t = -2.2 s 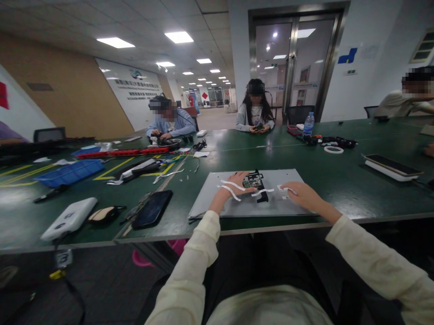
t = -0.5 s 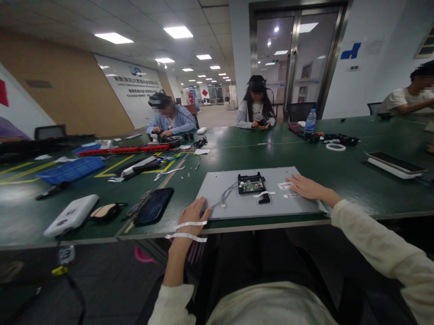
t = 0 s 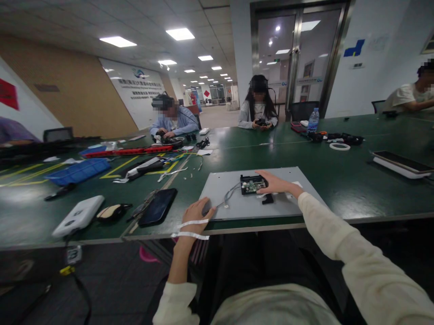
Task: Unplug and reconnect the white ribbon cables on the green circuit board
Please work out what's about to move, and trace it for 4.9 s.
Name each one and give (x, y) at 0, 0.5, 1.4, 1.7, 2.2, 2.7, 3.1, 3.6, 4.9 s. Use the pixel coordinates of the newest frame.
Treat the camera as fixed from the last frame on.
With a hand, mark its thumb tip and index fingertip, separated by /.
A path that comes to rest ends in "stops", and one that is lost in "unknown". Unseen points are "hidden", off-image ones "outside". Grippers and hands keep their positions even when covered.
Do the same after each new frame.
white tape strip: (194, 222) (197, 223) (247, 192) (248, 194) (250, 196) (249, 195) (250, 194) (250, 194) (251, 180)
white tape strip: (191, 235) (194, 235) (245, 200) (246, 202) (247, 203) (247, 203) (247, 201) (247, 201) (250, 195)
left hand: (213, 208)/(210, 201) (212, 206)/(211, 200) (260, 184)/(262, 178) (262, 185)/(263, 183) (264, 193)/(264, 184) stops
right hand: (259, 193)/(255, 171) (260, 191)/(257, 170) (268, 179)/(265, 170) (273, 180)/(270, 180) (274, 188)/(272, 187) (284, 190)/(278, 184) (283, 188)/(277, 181) (278, 187)/(272, 187) (264, 186)/(263, 185)

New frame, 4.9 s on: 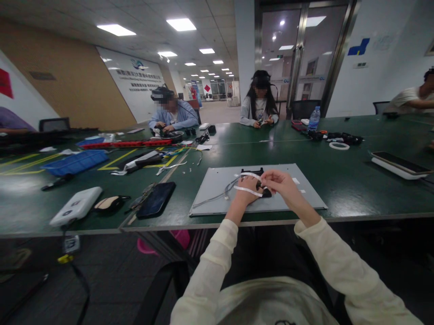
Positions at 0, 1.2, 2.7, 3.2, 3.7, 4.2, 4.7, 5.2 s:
white tape strip: (250, 174) (264, 171) hidden hidden (258, 172) stops
white tape strip: (248, 190) (252, 176) (252, 174) (255, 179) (256, 181) (247, 175) stops
left hand: (260, 188)/(261, 180) (259, 172)/(259, 170) (261, 175)/(261, 173) (266, 175)/(264, 176) (268, 177)/(264, 176) (255, 169)/(254, 163) (238, 173)/(238, 169) (228, 197)/(230, 188)
right hand: (262, 181)/(261, 180) (270, 175)/(270, 172) (272, 179)/(273, 173) (274, 178)/(273, 174) (273, 176)/(272, 171) (263, 174)/(258, 167) (263, 180)/(259, 180) (258, 179)/(256, 179)

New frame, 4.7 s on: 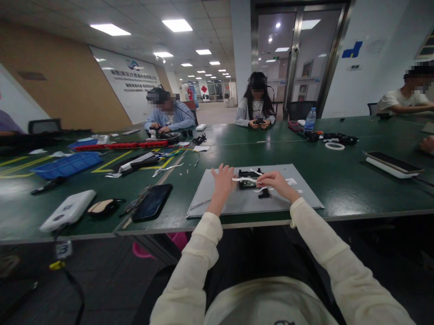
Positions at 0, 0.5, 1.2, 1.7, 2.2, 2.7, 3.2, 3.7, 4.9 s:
gray metal display panel: (252, 190) (252, 190) (252, 190) (252, 190) (252, 190) (252, 190) (252, 190) (252, 190) (267, 180)
white tape strip: (245, 180) (248, 178) (228, 182) (225, 187) (224, 190) hidden hidden hidden (236, 173)
left hand: (236, 175)/(236, 170) (226, 199)/(228, 190) (223, 198)/(225, 188) (223, 198)/(225, 189) (219, 198)/(226, 187) (222, 198)/(228, 189) (225, 190)/(222, 181) (226, 191)/(224, 184) (216, 189)/(217, 181)
right hand: (260, 182)/(257, 181) (256, 180)/(254, 180) (232, 184)/(228, 184) (230, 188)/(227, 188) (230, 195)/(227, 195) (230, 202)/(228, 201) (230, 203)/(229, 202) (230, 203)/(229, 202) (235, 191)/(235, 179)

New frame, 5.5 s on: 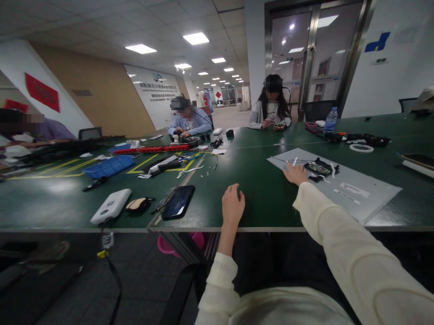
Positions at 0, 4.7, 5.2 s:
green circuit board in black housing: (319, 168) hidden (337, 165)
gray metal display panel: (330, 181) (350, 180) (350, 180)
left hand: (240, 192)/(241, 185) (246, 195)/(249, 194) (246, 195)/(249, 194)

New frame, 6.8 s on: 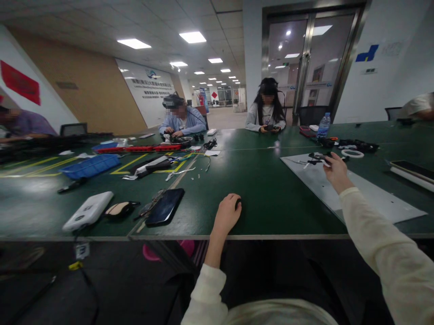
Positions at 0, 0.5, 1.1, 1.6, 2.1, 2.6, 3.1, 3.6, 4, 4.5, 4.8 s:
green circuit board in black housing: (321, 158) (317, 149) (261, 186) (263, 187) stops
white tape strip: (307, 165) (307, 165) (307, 165) (307, 165) (307, 165) (307, 165) (306, 165) (305, 165) (273, 155) (246, 188) (247, 188)
left hand: (239, 202)/(243, 200) (240, 201)/(244, 198) (240, 198)/(244, 191) (241, 200)/(246, 194) (266, 183)/(265, 175) (263, 184)/(259, 176) (262, 185)/(258, 177) (262, 186)/(258, 180) stops
right hand: (325, 159)/(331, 152) (322, 155)/(325, 148) (270, 189)/(267, 180) (284, 184)/(281, 180) (310, 176)/(314, 173) (310, 178)/(312, 174) unknown

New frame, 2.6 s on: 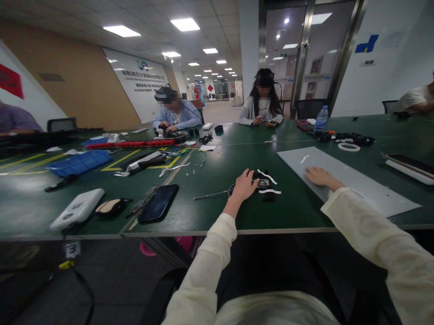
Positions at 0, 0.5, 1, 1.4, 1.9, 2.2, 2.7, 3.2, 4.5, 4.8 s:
gray metal display panel: (338, 181) (338, 181) (338, 181) (338, 181) (338, 181) (338, 181) (338, 181) (339, 181) (321, 180) (315, 180)
white tape strip: (304, 159) (302, 159) (299, 159) (267, 150) (238, 185) (239, 184) (244, 186) stops
left hand: (258, 179)/(254, 171) (257, 180)/(253, 173) (257, 181)/(253, 175) (256, 181)/(253, 177) (253, 186)/(255, 177) (254, 183)/(254, 175) (258, 181)/(256, 178) (260, 181)/(255, 177) (262, 186)/(253, 181) (260, 179)/(251, 179)

